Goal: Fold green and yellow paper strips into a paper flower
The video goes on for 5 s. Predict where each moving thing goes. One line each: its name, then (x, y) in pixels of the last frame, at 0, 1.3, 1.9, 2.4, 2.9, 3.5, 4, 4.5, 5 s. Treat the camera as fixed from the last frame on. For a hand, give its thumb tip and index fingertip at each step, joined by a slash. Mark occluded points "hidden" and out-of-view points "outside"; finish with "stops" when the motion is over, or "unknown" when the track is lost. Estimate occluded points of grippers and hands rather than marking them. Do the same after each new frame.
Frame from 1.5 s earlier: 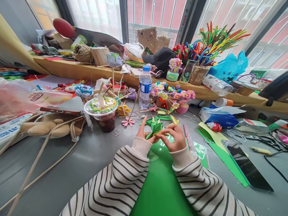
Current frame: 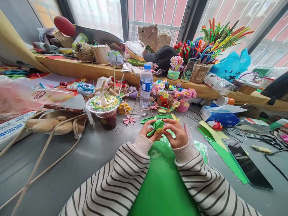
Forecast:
right hand: (163, 131)/(163, 131) (162, 132)/(160, 132) (161, 133)/(160, 132) (162, 131)/(161, 131) (162, 132)/(161, 131) (164, 131)/(164, 132) (164, 130)/(164, 130) (166, 132)/(164, 129) (167, 136)/(163, 134)

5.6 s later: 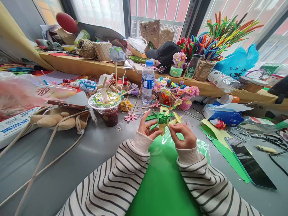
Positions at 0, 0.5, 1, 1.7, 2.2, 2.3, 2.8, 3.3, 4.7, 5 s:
green and yellow paper flower: (162, 120) (164, 121) (164, 120) (161, 122) (159, 125) (159, 124) (161, 126) (161, 126) (163, 117) (155, 120)
left hand: (163, 132)/(149, 112) (158, 125)/(156, 120) (159, 125)/(155, 121) (163, 131)/(153, 121) (162, 132)/(157, 119) (162, 132)/(157, 120) (161, 132)/(159, 120) (164, 133)/(160, 121) (164, 129)/(164, 131) (159, 128)/(161, 124)
right hand: (170, 130)/(169, 127) (173, 127)/(172, 124) (172, 127)/(171, 124) (166, 131)/(168, 124) (165, 132)/(166, 128) (164, 132)/(165, 128) (163, 133)/(165, 131) (165, 131)/(164, 132) (172, 124)/(171, 125) (162, 129)/(161, 132)

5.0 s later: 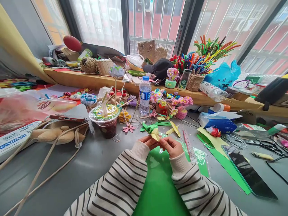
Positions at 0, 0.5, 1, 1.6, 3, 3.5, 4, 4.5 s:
green and yellow paper flower: (152, 131) (152, 130) (154, 132) (154, 131) (160, 130) (157, 132) (157, 131) (155, 133)
left hand: (157, 139)/(159, 135) (159, 137)/(158, 134) (159, 137)/(153, 133) (159, 136)/(157, 134) (161, 139)/(155, 140) stops
right hand: (160, 140)/(159, 143) (160, 139)/(156, 143) (160, 142)/(159, 147) (162, 140)/(160, 148) (165, 140)/(165, 143) (161, 142)/(161, 146) (161, 144)/(158, 139) (160, 143)/(158, 140)

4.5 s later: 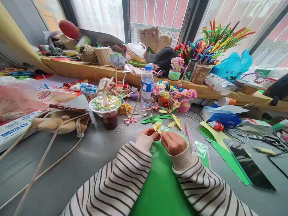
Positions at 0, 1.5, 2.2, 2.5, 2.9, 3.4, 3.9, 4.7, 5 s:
left hand: (162, 132)/(157, 131) (160, 133)/(157, 134) (163, 131)/(160, 130) (162, 130)/(157, 132) (162, 134)/(153, 123) (161, 130)/(158, 121) (163, 137)/(156, 122) (161, 134)/(153, 122) (162, 133)/(153, 121)
right hand: (161, 135)/(160, 132) (160, 136)/(158, 134) (164, 136)/(160, 131) (164, 135)/(159, 130) (165, 135)/(162, 128) (164, 140)/(159, 135) (168, 135)/(163, 131) (163, 137)/(160, 133) (164, 136)/(162, 132)

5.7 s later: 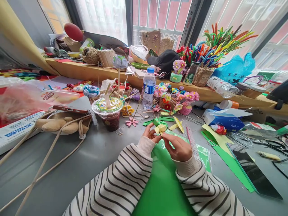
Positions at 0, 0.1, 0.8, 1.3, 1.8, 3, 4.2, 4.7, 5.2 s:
left hand: (165, 136)/(156, 123) (164, 136)/(156, 123) (163, 135)/(157, 121) (164, 136)/(157, 123) (165, 136)/(155, 124) (164, 136)/(155, 123) (163, 134)/(155, 122) (158, 133)/(158, 125) (162, 135)/(162, 127)
right hand: (166, 140)/(163, 135) (165, 140)/(161, 137) (162, 142)/(158, 138) (166, 140)/(163, 136) (166, 139)/(162, 135) (166, 138)/(164, 134) (167, 139)/(164, 134) (171, 139)/(167, 131) (168, 141)/(164, 134)

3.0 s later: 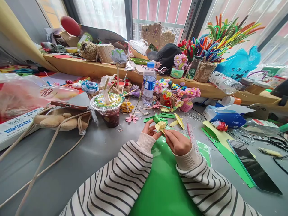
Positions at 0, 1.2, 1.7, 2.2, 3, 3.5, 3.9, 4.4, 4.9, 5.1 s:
left hand: (164, 133)/(155, 120) (163, 131)/(154, 118) (158, 129)/(158, 122) (162, 131)/(162, 124) (163, 133)/(159, 123) (165, 133)/(160, 120) (166, 134)/(161, 121) (167, 134)/(159, 120) (168, 136)/(158, 124) (167, 134)/(156, 121)

